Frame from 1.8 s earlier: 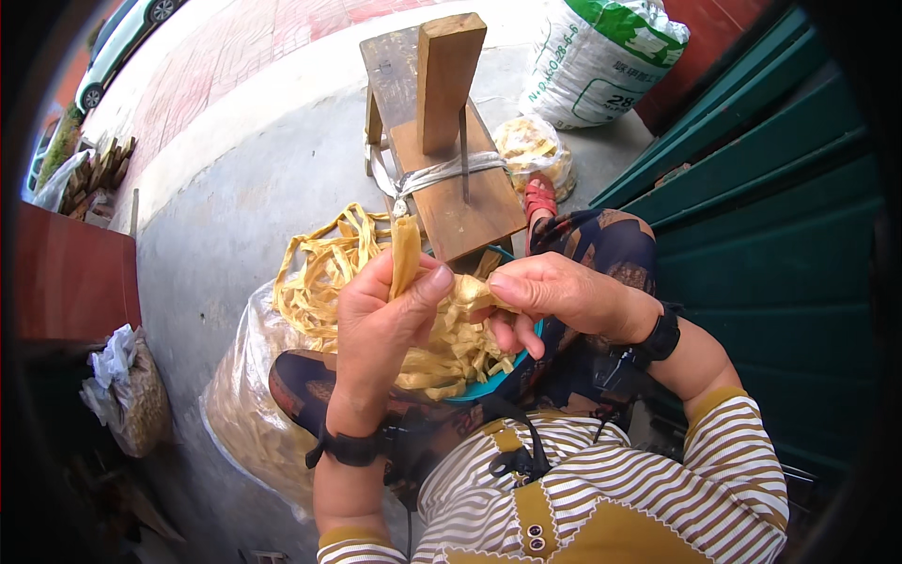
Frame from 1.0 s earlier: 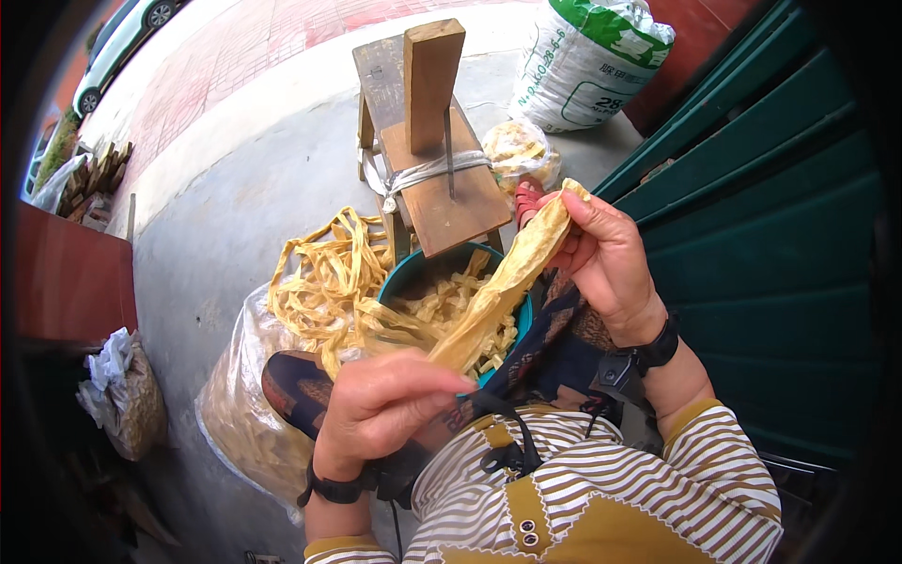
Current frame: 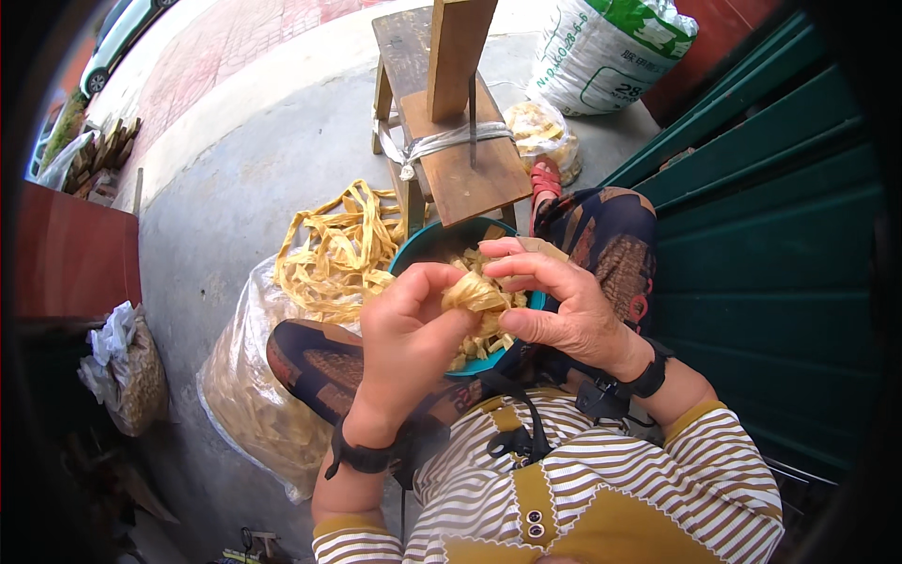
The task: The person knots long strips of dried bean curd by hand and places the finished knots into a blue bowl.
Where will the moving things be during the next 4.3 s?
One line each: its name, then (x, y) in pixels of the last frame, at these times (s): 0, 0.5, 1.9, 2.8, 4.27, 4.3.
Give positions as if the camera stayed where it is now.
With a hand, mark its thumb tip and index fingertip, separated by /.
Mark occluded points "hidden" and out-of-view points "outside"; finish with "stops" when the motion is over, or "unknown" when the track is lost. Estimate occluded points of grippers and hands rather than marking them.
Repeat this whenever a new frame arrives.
long yellow bean curd strip: (476, 293) (487, 309) (471, 336) (485, 242) (509, 336) (507, 333)
left hand: (477, 315)/(469, 283) (467, 314)/(473, 287) (441, 347)/(436, 335) (457, 243)/(449, 248) (510, 330)/(501, 288) (502, 321)/(492, 281)
right hand: (504, 304)/(493, 275) (509, 323)/(466, 315) (502, 332)/(512, 358) (524, 250)/(531, 242) (513, 293)/(508, 321) (513, 285)/(508, 307)

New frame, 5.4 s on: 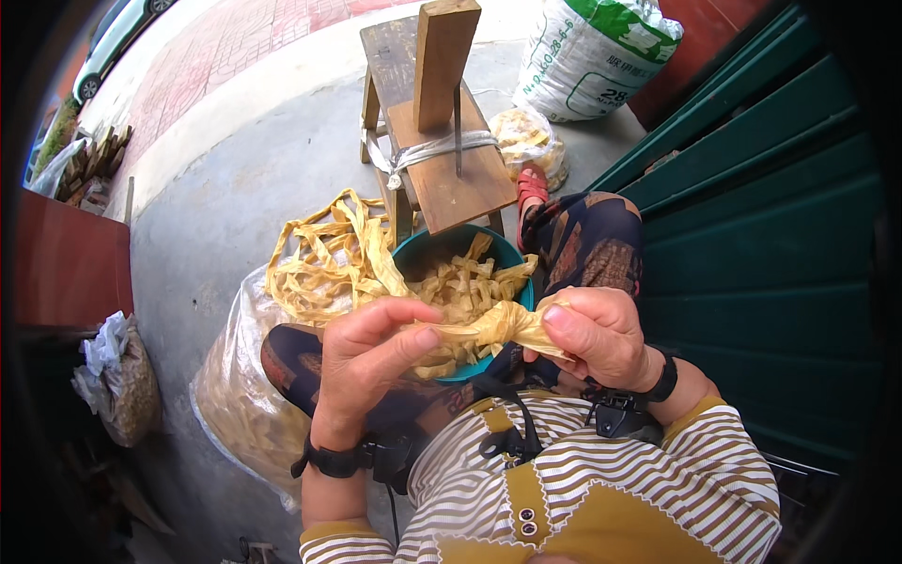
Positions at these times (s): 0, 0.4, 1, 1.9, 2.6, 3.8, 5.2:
long yellow bean curd strip: (496, 327) (499, 342) (466, 170) (510, 245) (494, 315) (479, 314) (411, 167)
left hand: (444, 339)/(445, 314) (458, 354)/(463, 337) (440, 184)/(427, 185) (449, 329)/(457, 313) (493, 318)/(479, 285) (435, 336)/(437, 321) (414, 169)/(404, 178)
right hand: (550, 308)/(543, 350) (502, 312)/(496, 369) (493, 178)/(494, 172) (577, 165)/(538, 190) (504, 283)/(492, 296) (546, 295)/(549, 338) (507, 158)/(519, 164)

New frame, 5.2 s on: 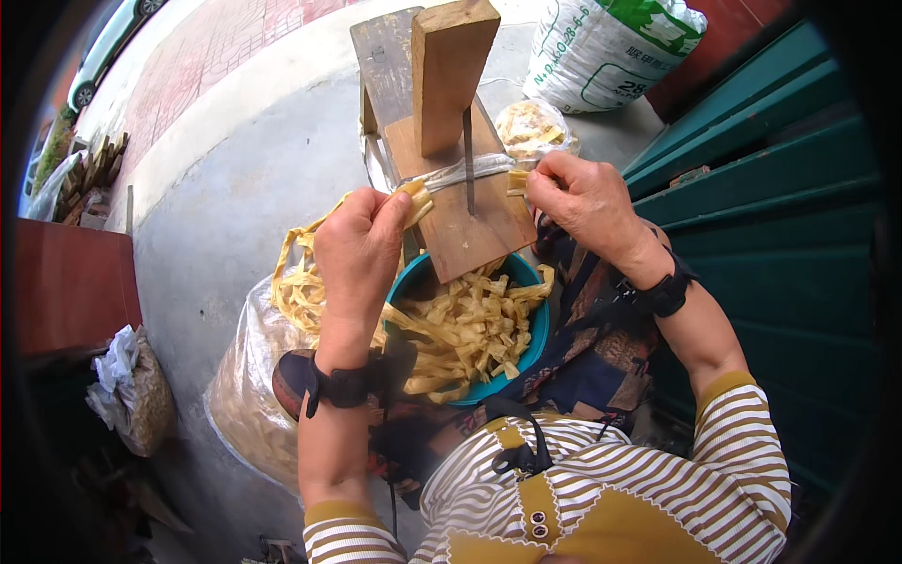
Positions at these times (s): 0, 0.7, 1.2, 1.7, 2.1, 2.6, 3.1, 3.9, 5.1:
long yellow bean curd strip: (413, 200) (494, 431) (481, 370) (603, 428) (627, 374) (496, 430) (506, 366) (499, 375) (459, 437)
left hand: (417, 205)/(406, 212) (473, 385)/(485, 355) (457, 384)/(457, 361) (524, 437)/(487, 343) (512, 458)/(532, 437) (489, 429)/(482, 399) (491, 377)/(491, 347) (510, 413)/(501, 373) (429, 446)/(422, 424)
right hand: (523, 188)/(536, 191) (555, 428)/(527, 410) (538, 359)/(526, 369) (694, 360)/(639, 363) (755, 304)/(725, 287) (528, 373)/(512, 380) (512, 392)/(494, 348) (535, 394)/(544, 400) (516, 448)/(540, 456)

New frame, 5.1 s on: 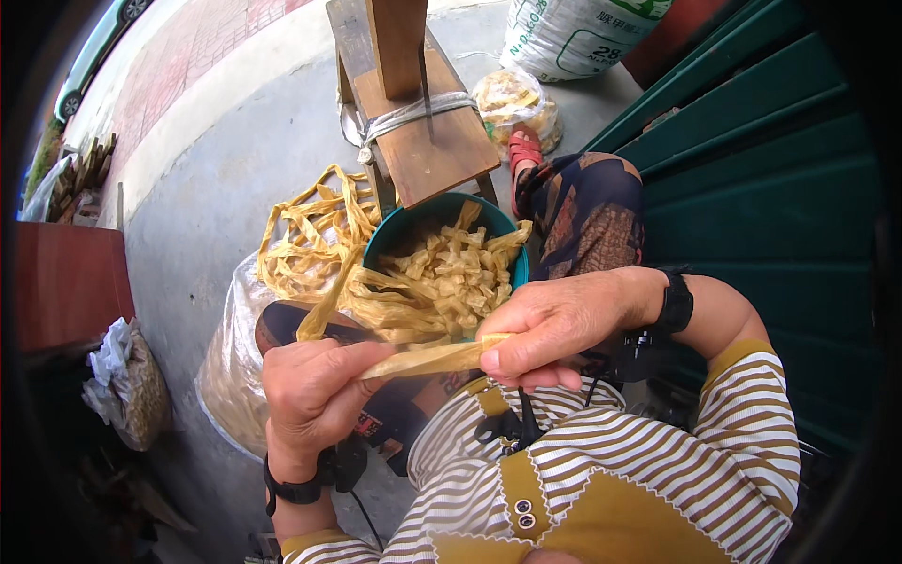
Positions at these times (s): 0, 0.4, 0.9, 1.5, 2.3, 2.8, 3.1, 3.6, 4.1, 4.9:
long yellow bean curd strip: (427, 360) (476, 322) (492, 353) (488, 341) (449, 274) (458, 204) (441, 176) (437, 120) (368, 160) (444, 324)
left hand: (397, 373)/(388, 347) (439, 331)/(434, 331) (465, 358)/(462, 360) (448, 361)/(442, 364) (407, 287)/(408, 283) (423, 231)/(422, 228) (416, 189)/(406, 186) (415, 121)/(402, 135) (352, 157)/(366, 171) (421, 291)/(444, 269)
right hand: (489, 368)/(519, 385) (490, 277)/(510, 338) (523, 331)/(557, 370) (527, 315)/(513, 297) (499, 243)/(514, 281) (496, 180)/(479, 158) (472, 177)/(473, 163) (462, 115)/(473, 115) (487, 134)/(480, 156) (529, 327)/(482, 318)

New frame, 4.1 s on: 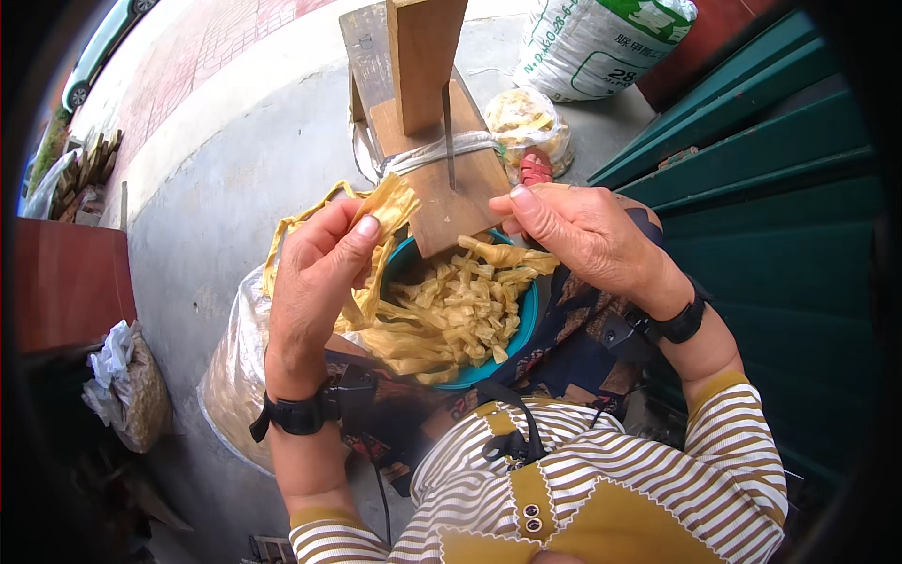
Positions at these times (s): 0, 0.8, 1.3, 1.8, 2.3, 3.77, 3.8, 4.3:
long yellow bean curd strip: (388, 209) (470, 399) (477, 345) (477, 365) (480, 339) (467, 304) (463, 279) (399, 177)
left hand: (372, 207)/(386, 217) (448, 365)/(466, 331) (475, 357)/(470, 321) (449, 351)/(446, 312) (481, 368)/(482, 335) (435, 319)/(427, 292) (432, 294)/(422, 272) (399, 179)/(389, 199)
right hand: (517, 197)/(504, 210) (553, 422)/(509, 403) (502, 330)/(481, 309) (508, 350)/(461, 355) (517, 345)/(520, 378) (503, 301)/(517, 323) (502, 277)/(514, 294) (508, 184)/(516, 179)

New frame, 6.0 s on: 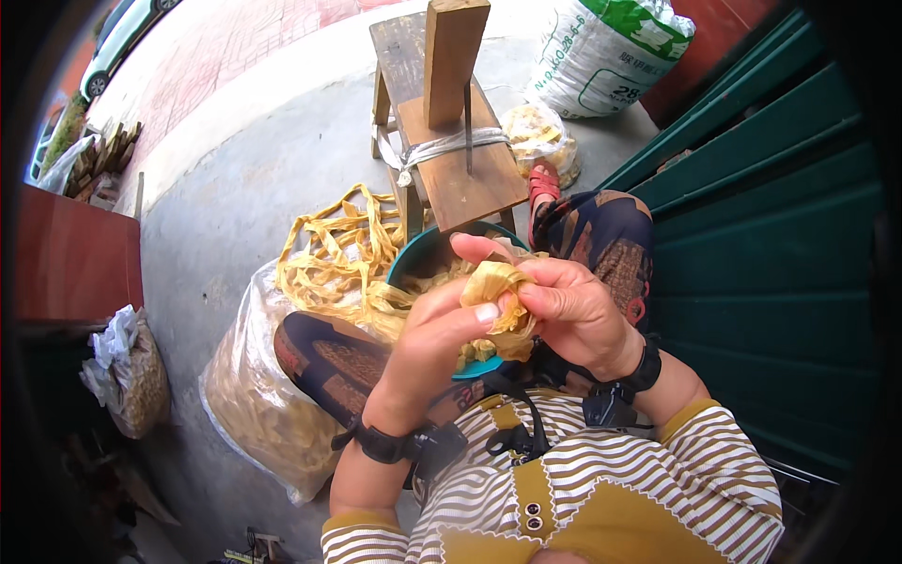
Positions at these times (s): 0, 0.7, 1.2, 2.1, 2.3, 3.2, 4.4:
long yellow bean curd strip: (499, 302) (485, 307) (504, 379) (433, 156) (452, 168) (490, 317) (477, 267)
left hand: (475, 290)/(478, 271) (444, 322)/(438, 305) (495, 398)/(476, 384) (427, 157)/(417, 164) (442, 184)/(433, 177) (497, 320)/(487, 281) (487, 280)/(497, 272)
right hand: (538, 286)/(479, 276) (562, 270)/(539, 290) (515, 387)/(523, 403) (511, 161)/(520, 159) (502, 193)/(510, 181) (518, 287)/(510, 315) (516, 275)/(525, 285)

